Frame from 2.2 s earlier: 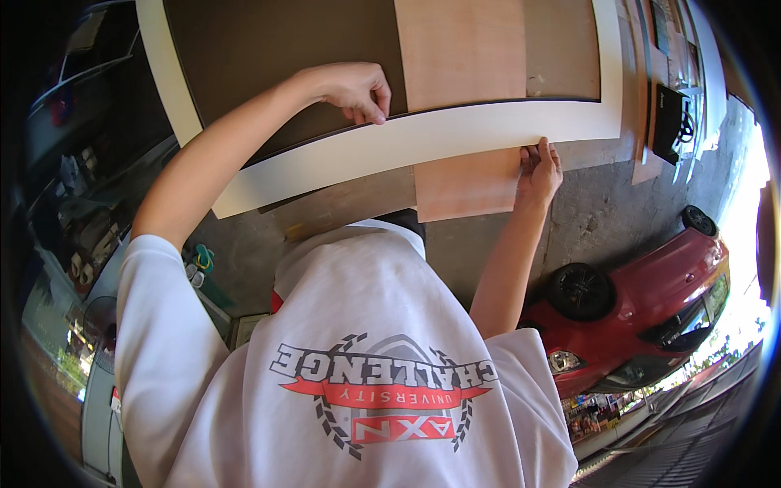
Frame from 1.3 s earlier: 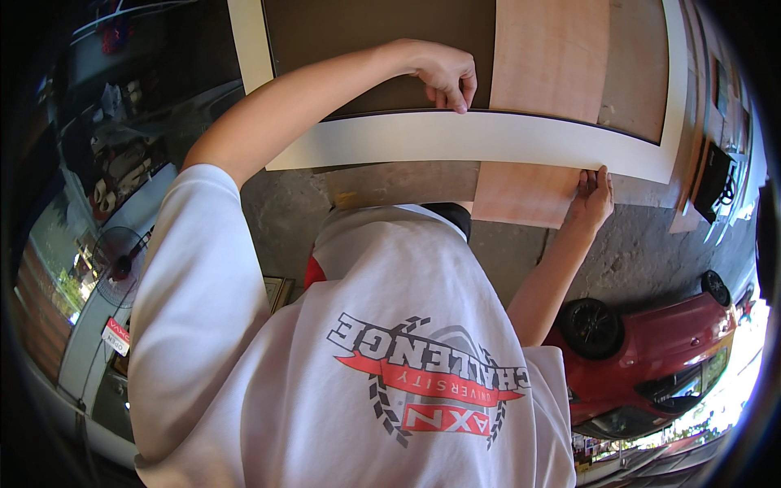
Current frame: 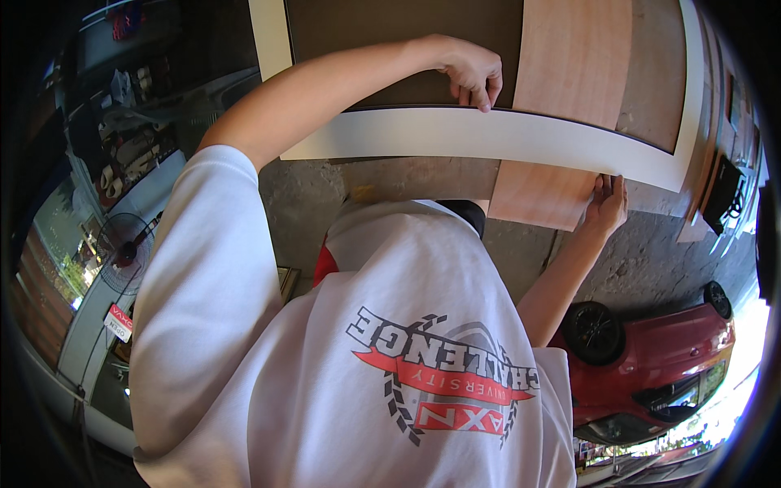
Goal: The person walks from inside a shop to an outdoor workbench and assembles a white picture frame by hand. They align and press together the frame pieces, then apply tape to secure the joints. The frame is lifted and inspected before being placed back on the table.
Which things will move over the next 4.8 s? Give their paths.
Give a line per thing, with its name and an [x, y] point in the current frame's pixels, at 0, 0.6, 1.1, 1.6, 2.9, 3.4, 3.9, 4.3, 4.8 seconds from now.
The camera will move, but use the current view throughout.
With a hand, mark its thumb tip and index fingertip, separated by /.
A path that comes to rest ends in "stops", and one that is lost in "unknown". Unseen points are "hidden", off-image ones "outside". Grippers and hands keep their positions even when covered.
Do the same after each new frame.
white picture frame mat: [500, 134] [510, 133] [495, 137] [486, 137] [486, 147] [503, 142] [506, 146] stops
left hand: [487, 113]/[482, 108] [487, 112]/[480, 108] [492, 115]/[487, 111] [494, 115]/[487, 111] [485, 129]/[483, 120] [480, 124]/[475, 116] stops
right hand: [622, 177]/[619, 177] [482, 163]/[476, 155] [481, 154]/[473, 158] [482, 155]/[476, 160] [486, 159]/[484, 153] [499, 141]/[499, 134] [517, 143]/[514, 135] [497, 140]/[496, 131] [504, 143]/[502, 133]

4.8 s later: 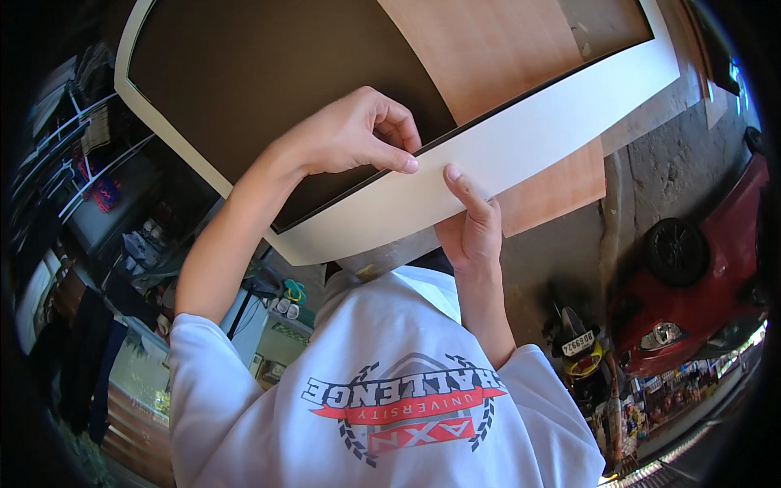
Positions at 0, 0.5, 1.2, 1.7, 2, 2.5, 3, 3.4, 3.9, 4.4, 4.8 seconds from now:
white picture frame mat: [470, 165] [476, 162] [490, 131] [550, 109] [559, 99] [547, 111] [542, 118] [540, 120] [548, 117] [552, 115] [559, 114]
right hand: [458, 167]/[457, 149] [476, 158]/[460, 142] [553, 127]/[548, 135] [628, 104]/[621, 102] [623, 98]/[617, 101] [629, 98]/[624, 92] [631, 98]/[628, 87] [629, 96]/[630, 85] [628, 94]/[630, 84] [628, 94]/[627, 83] [594, 99]/[582, 87]

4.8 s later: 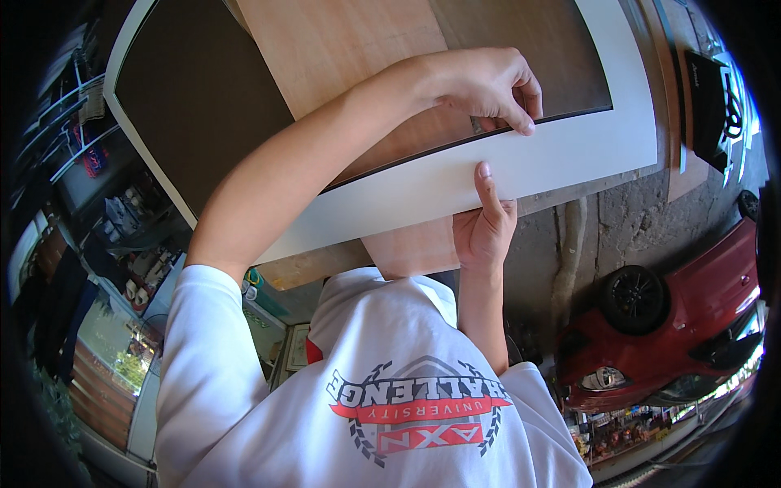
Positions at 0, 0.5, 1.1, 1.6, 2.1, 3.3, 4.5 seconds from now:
white picture frame mat: [439, 183] [439, 183] [454, 186] [452, 181] [450, 183] [447, 180] [395, 216]
left hand: [536, 133]/[527, 127] [537, 132]/[526, 127] [539, 133]/[529, 129] [533, 135]/[525, 130] [531, 136]/[525, 129] [557, 139]/[546, 130] [577, 139]/[575, 124]
right hand: [487, 168]/[487, 151] [464, 175]/[468, 160] [419, 194]/[426, 174] [426, 189]/[430, 172] [419, 195]/[424, 174] [580, 150]/[573, 141] [550, 164]/[536, 142]

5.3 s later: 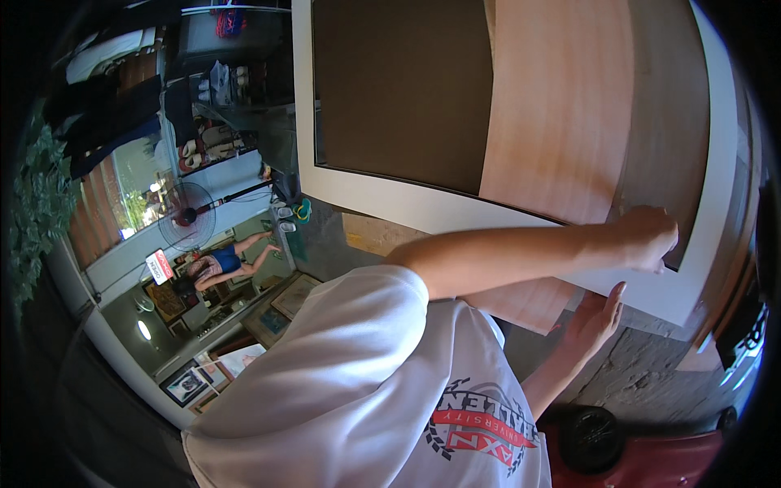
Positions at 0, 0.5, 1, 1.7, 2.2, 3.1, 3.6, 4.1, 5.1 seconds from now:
white picture frame mat: [470, 217] [468, 213] [423, 206] [86, 244] hidden [430, 359] [556, 266] [534, 249] [512, 226]
left hand: [656, 276]/[661, 253] [358, 187]/[342, 180] [286, 184]/[288, 179] [128, 235]/[126, 232] [56, 384]/[53, 374] [281, 282]/[295, 276] [419, 229]/[418, 221] [408, 212]/[406, 201] [421, 168]/[439, 160]
right hand: [619, 288]/[619, 272] [578, 290]/[593, 279] [494, 256]/[497, 217] unknown

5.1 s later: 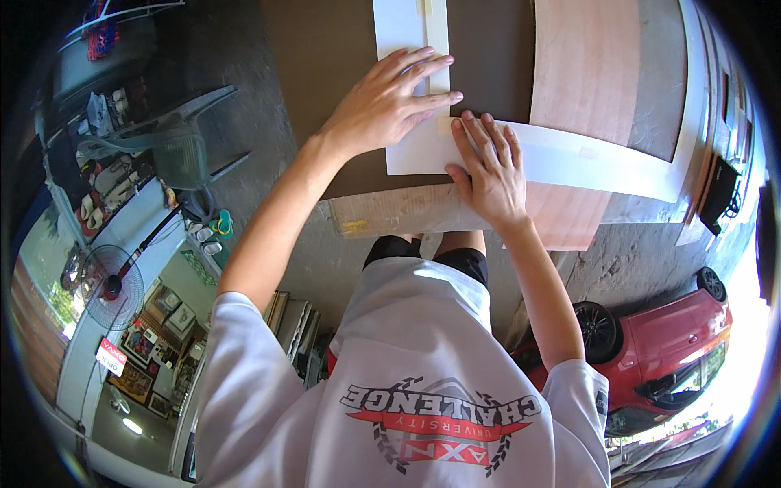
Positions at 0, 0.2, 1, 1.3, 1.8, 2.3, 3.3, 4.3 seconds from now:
white picture frame mat: [561, 159] [558, 158] [559, 158] [570, 159] [547, 138] [534, 127] [559, 154] [565, 160]
small piece of masking tape: hidden hidden hidden hidden hidden [715, 208] [515, 186] [447, 154]
left hand: [429, 113]/[460, 99] [429, 113]/[457, 104] [417, 143]/[440, 118] [407, 141]/[429, 117] [381, 137]/[406, 112] [375, 145]/[395, 113] [402, 143]/[428, 117] [432, 71]/[461, 75]
right hand: [451, 165]/[456, 123] [451, 164]/[456, 122] [443, 164]/[446, 128] [461, 173]/[472, 134] [720, 245]/[719, 237] [714, 227]/[711, 217] [524, 190]/[534, 166] [449, 157]/[453, 161]

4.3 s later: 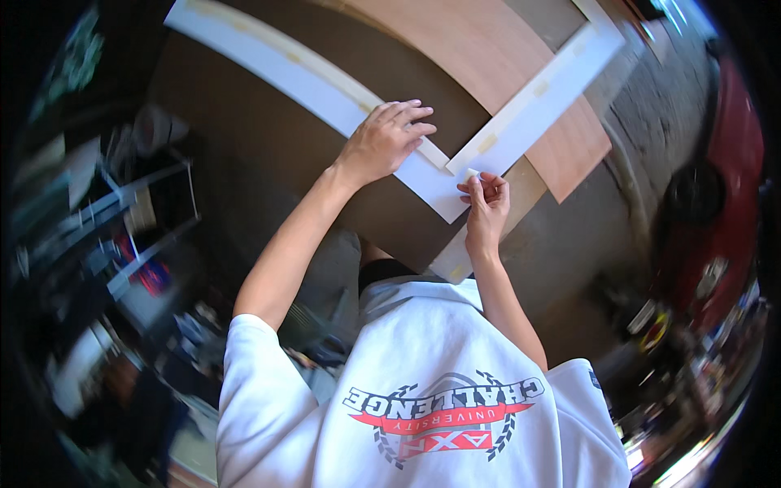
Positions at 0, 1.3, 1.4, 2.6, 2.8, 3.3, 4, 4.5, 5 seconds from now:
white picture frame mat: [531, 112] [504, 143] [505, 142] [504, 145] [507, 142] [503, 146] [506, 143] [505, 144] [514, 135]
small piece of masking tape: [472, 176] [444, 176] [443, 174] stops
left hand: [417, 140]/[433, 127] [426, 152]/[452, 166] [428, 151]/[452, 166] [436, 155]/[450, 164] [437, 155]/[451, 164] stops
right hand: [475, 177]/[480, 176] [447, 181]/[441, 185] [446, 180]/[440, 184] [439, 172]/[436, 188] [439, 179]/[438, 192] [445, 173]/[446, 180] [444, 171]/[419, 175] [436, 173]/[408, 174] [437, 174]/[407, 175]

